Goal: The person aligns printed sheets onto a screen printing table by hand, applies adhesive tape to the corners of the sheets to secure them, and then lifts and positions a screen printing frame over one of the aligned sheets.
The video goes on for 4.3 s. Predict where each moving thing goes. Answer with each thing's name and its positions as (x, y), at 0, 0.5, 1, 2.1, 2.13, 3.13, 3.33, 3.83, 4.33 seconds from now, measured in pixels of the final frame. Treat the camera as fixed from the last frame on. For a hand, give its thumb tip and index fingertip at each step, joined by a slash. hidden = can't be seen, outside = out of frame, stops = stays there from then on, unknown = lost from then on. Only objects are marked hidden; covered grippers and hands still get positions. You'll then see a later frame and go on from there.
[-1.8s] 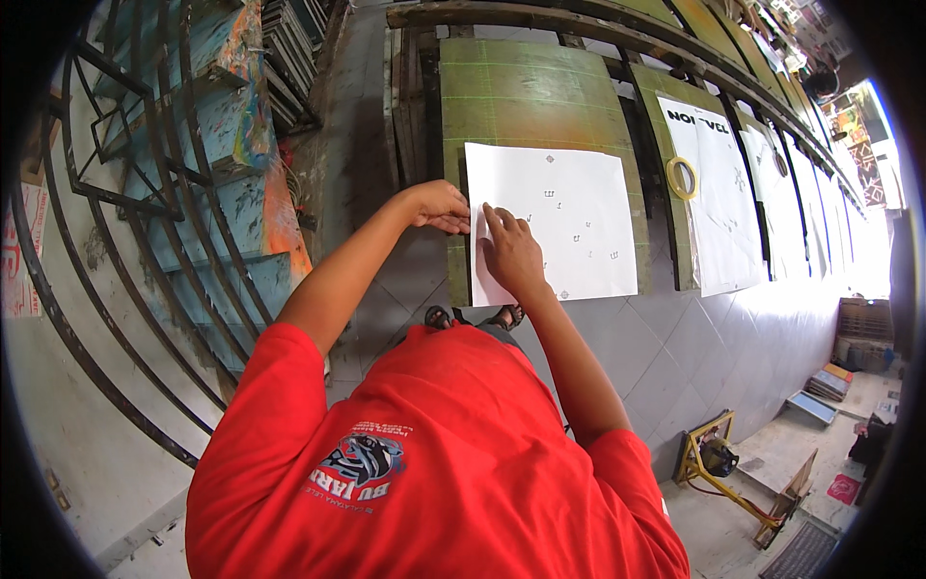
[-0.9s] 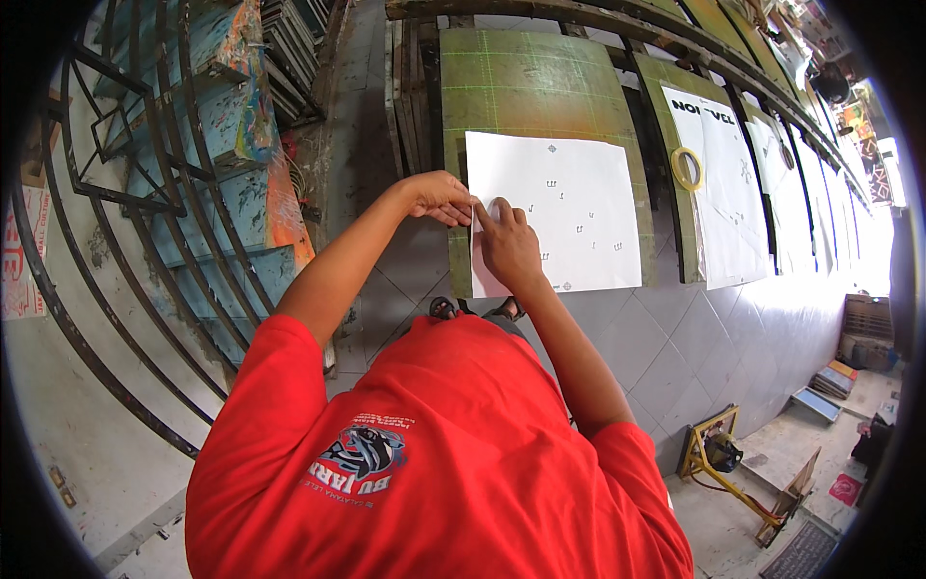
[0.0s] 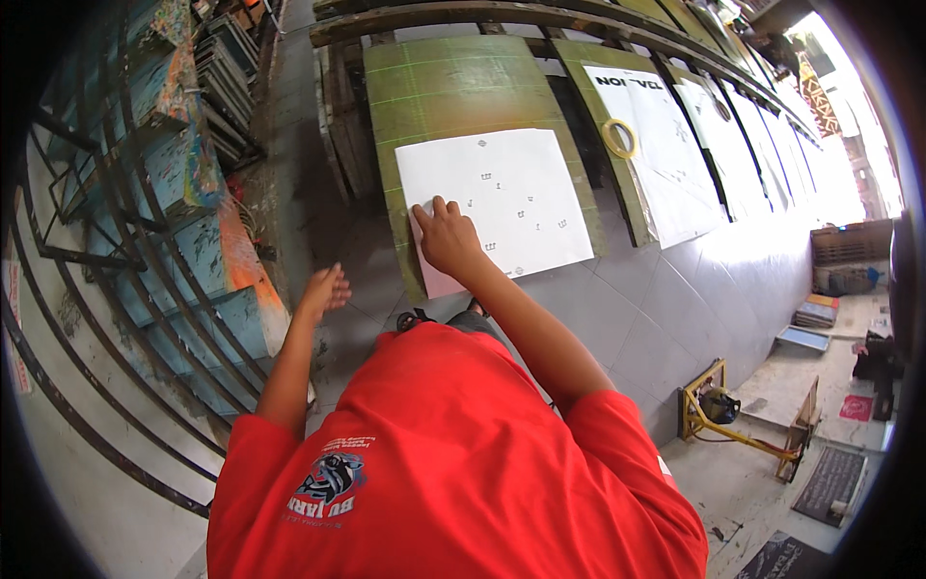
left hand: (336, 266)/(341, 278) (343, 377)/(344, 383) (367, 302)/(355, 296) (423, 301)/(401, 278) (424, 301)/(401, 277) (432, 270)/(426, 267) (435, 265)/(430, 256) (446, 265)/(440, 247) (436, 268)/(433, 253)
right hand: (428, 236)/(418, 209) (496, 303)/(492, 295) (575, 288)/(569, 287) (579, 254)/(582, 256) (578, 254)/(582, 256) (571, 263)/(586, 254) (576, 260)/(586, 255) (574, 257)/(587, 255) (563, 265)/(549, 270)

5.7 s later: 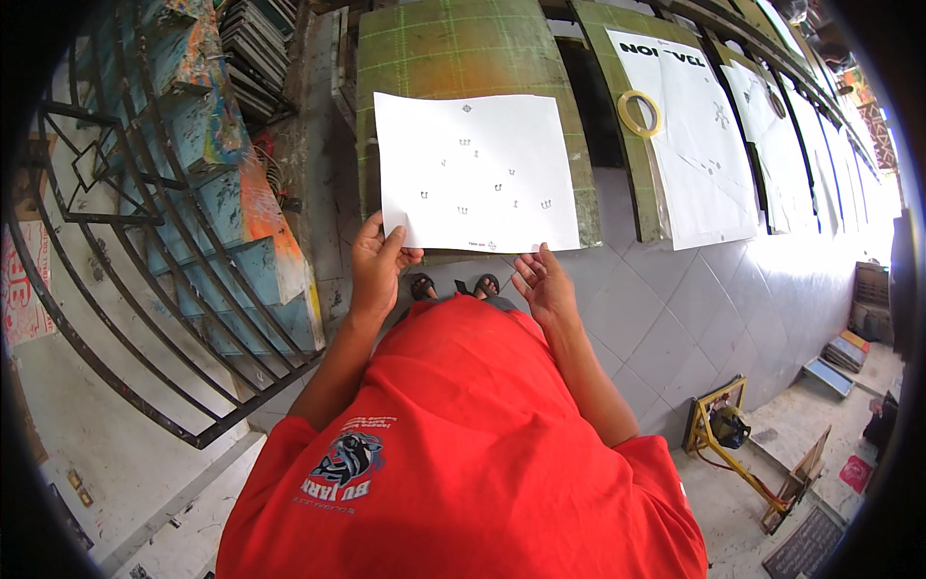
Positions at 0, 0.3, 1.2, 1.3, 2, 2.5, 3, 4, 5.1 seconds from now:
left hand: (400, 226)/(402, 212) (396, 227)/(398, 214) (400, 246)/(400, 239) (402, 247)/(401, 239) (403, 248)/(399, 240) (401, 248)/(395, 240) (400, 247)/(392, 238) (400, 247)/(390, 237) (338, 282)/(331, 277)
right hand: (544, 245)/(531, 252) (553, 244)/(541, 251) (589, 230)/(588, 229) (590, 231)/(588, 230) (582, 233)/(586, 226) (580, 232)/(585, 226) (579, 233)/(584, 226) (578, 235)/(584, 229) (601, 289)/(604, 288)

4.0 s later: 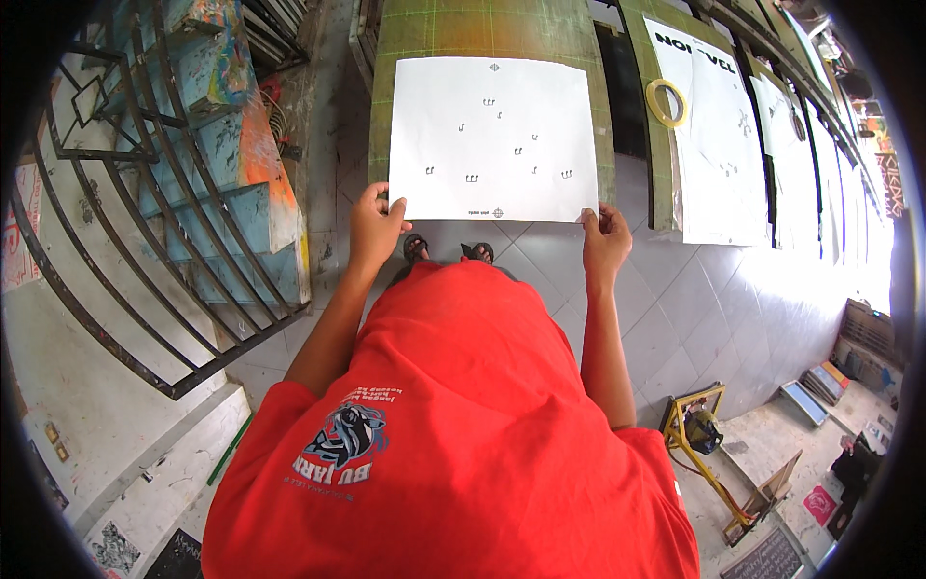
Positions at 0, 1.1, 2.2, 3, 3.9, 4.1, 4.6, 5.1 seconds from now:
screen printing frame with yellow mesh: (354, 29) (354, 29) (350, 2) (333, 10) (141, 60) (79, 144) (32, 256) outside
left hand: (403, 199)/(394, 188) (334, 231)/(326, 226) (376, 50)/(357, 44) (351, 49)/(340, 48) (179, 177)/(175, 170) (158, 277)/(149, 268) (207, 370)/(184, 336) (84, 318)/(108, 257)
right hand: (589, 212)/(595, 206) (602, 271)/(605, 270) (434, 356)/(451, 353) (400, 306)/(415, 303) (256, 178)/(255, 207) (218, 188)/(207, 219) (196, 217)/(199, 206) (579, 163)/(588, 143)

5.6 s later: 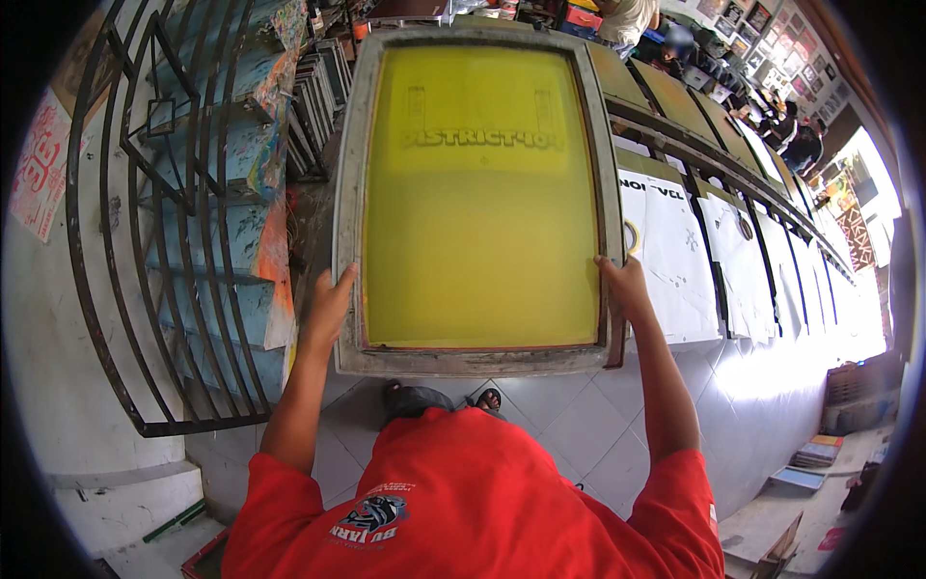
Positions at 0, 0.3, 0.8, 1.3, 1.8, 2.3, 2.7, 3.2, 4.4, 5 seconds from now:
screen printing frame with yellow mesh: (482, 195) (485, 213) (490, 217) (487, 218) (490, 216) (490, 217) (491, 219) stops
left hand: (352, 265)/(351, 264) (377, 262)/(374, 268) (384, 258)/(378, 265) (384, 257)/(380, 266) (388, 256)/(384, 263) (383, 257)/(374, 265) (390, 251)/(385, 264) (387, 251)/(381, 265) (388, 251)/(375, 264) (385, 254)/(370, 265)
right hand: (602, 259)/(606, 257) (585, 268)/(590, 274) (583, 268)/(584, 273) (580, 266)/(583, 273) (582, 265)/(584, 272) (584, 265)/(586, 272) (584, 267)/(588, 275) (599, 265)/(590, 275) (599, 278)/(591, 278) (598, 280)/(590, 279)

